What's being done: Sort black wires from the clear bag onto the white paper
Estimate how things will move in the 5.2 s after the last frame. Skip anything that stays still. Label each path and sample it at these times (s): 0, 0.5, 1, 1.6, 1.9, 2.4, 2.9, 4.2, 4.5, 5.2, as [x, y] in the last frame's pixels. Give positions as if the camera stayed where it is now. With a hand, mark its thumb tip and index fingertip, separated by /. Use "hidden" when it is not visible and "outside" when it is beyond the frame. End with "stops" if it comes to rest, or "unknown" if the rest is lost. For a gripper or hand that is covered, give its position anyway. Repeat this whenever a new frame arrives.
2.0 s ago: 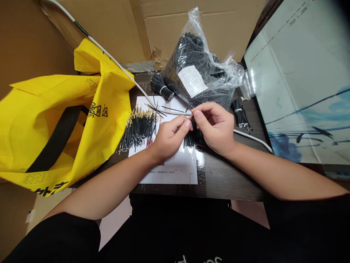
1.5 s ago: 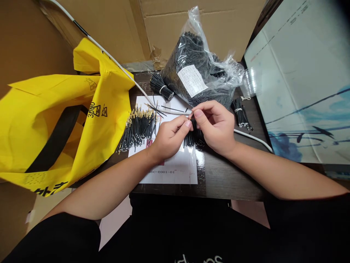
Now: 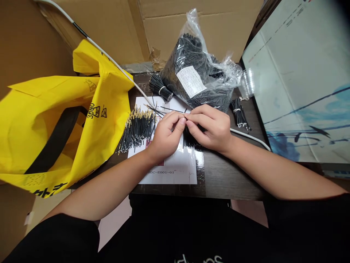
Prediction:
black wire with gold tip: [183, 117] [183, 116] [176, 120] [176, 119] [177, 120] [177, 120] [177, 121] hidden hidden hidden
left hand: [188, 119]/[189, 125] [188, 118]/[189, 125] [176, 108]/[181, 110] [176, 108]/[180, 108] [176, 108]/[176, 101] [175, 107]/[176, 106] [175, 108]/[176, 105] [191, 165]/[181, 166] [190, 166]/[181, 167] [191, 162]/[181, 163]
right hand: [189, 125]/[184, 122] [190, 122]/[185, 118] [185, 120]/[187, 123] [180, 131]/[181, 135] [181, 131]/[183, 135] [182, 131]/[184, 136] [182, 132]/[184, 136] [172, 115]/[168, 118] [148, 118]/[145, 119] [158, 114]/[158, 119]

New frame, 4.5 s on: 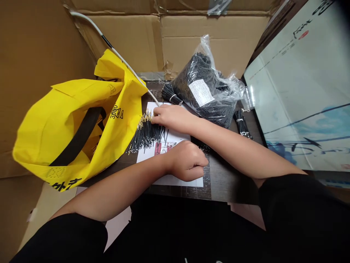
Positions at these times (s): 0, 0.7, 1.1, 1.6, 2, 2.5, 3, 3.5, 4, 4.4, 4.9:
black wire with gold tip: hidden hidden [185, 124] [195, 125] [199, 124] [198, 123] [197, 123] [195, 124] [198, 126] stops
left hand: [199, 167]/[191, 168] [201, 163]/[192, 164] [201, 137]/[197, 146] [200, 123]/[202, 131] [200, 124]/[202, 128] [199, 124]/[199, 127] [199, 124]/[198, 127] [197, 125]/[197, 127] [200, 127]/[200, 133] stops
right hand: [159, 121]/[156, 123] [170, 118]/[170, 122] [199, 116]/[192, 118] [197, 120]/[189, 113] [218, 93]/[218, 95] [217, 90]/[219, 90] [219, 88]/[218, 89] [218, 67]/[207, 64] [208, 124]/[201, 124] [209, 122]/[208, 121] [209, 123]/[210, 118]

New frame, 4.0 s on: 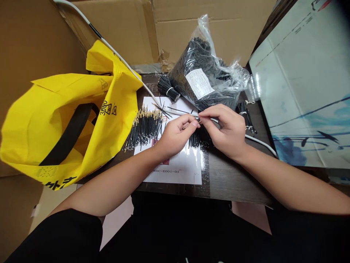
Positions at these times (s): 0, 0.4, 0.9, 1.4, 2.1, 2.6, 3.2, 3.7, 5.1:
left hand: [197, 122]/[197, 129] [198, 122]/[199, 126] [200, 121]/[198, 127] [202, 123]/[198, 128] [198, 118]/[196, 124] [204, 124]/[199, 127] [208, 130]/[200, 130] [197, 114]/[192, 119] [194, 129]/[187, 144]
right hand: [205, 119]/[198, 119] [207, 117]/[205, 115] [206, 117]/[208, 112] [205, 119]/[207, 114] [204, 122]/[198, 115] [205, 125]/[198, 117] [204, 126]/[197, 119] [198, 129]/[199, 133] [198, 115]/[197, 118]

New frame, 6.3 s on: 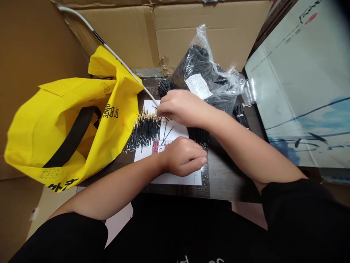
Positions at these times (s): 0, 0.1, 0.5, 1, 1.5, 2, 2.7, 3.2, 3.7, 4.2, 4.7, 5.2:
black wire with gold tip: hidden [166, 122] [197, 122] [191, 116] [181, 113] [194, 116] [191, 120] [199, 124] [201, 124] [199, 124] [198, 124] [196, 122]
left hand: [206, 160]/[191, 164] [204, 152]/[190, 159] [180, 114]/[192, 128] [191, 120]/[190, 129] [181, 114]/[181, 123] [194, 122]/[194, 122] [191, 122]/[189, 127] [203, 127]/[200, 131] [201, 126]/[200, 130] [201, 129]/[200, 132] [205, 129]/[203, 132] [201, 120]/[198, 124]
right hand: [164, 112]/[164, 118] [172, 107]/[168, 113] [205, 115]/[202, 113] [199, 90]/[199, 88] [215, 86]/[216, 86] [219, 84]/[220, 83] [212, 106]/[205, 107] [206, 122]/[202, 119] [208, 125]/[205, 126] [203, 127]/[202, 124] [203, 128]/[195, 119] [202, 129]/[202, 126]

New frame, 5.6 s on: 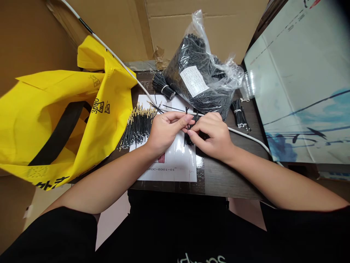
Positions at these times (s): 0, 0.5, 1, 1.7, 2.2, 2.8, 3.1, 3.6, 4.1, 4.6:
black wire with gold tip: [187, 122] [200, 126] [198, 126] hidden hidden hidden hidden hidden hidden hidden
black wire with gold tip: hidden hidden hidden hidden hidden [178, 126] [185, 124] [191, 118] [189, 118] [188, 119]
left hand: [195, 116]/[192, 119] [180, 106]/[194, 121] [179, 117]/[193, 134] [209, 175]/[192, 173] [204, 170]/[190, 170] [198, 145]/[192, 156] [185, 115]/[193, 129] [192, 119]/[195, 128] [189, 118]/[195, 118] [189, 122]/[191, 125]
right hand: [189, 131]/[193, 136] [202, 125]/[206, 132] [202, 124]/[208, 132] [163, 126]/[161, 127] [157, 124]/[157, 125] [184, 114]/[180, 116] [188, 120]/[179, 117] [190, 101]/[184, 99] [214, 81]/[214, 83] [213, 79]/[213, 81]

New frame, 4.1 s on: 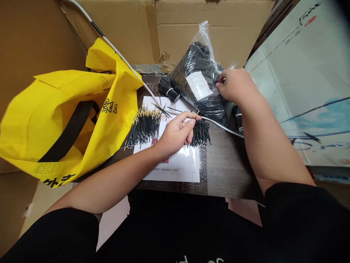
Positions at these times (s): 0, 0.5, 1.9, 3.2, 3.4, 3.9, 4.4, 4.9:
black wire with gold tip: [194, 120] [194, 121] [198, 127] [197, 128] stops
left hand: [195, 120]/[200, 120] [194, 124]/[197, 126] [198, 130]/[198, 134] stops
right hand: [217, 86]/[217, 87] [216, 84]/[215, 86] [206, 125]/[204, 124] [206, 125]/[204, 126] [204, 127]/[202, 126] [203, 128]/[201, 125] [205, 128]/[201, 127] [204, 128]/[200, 129]

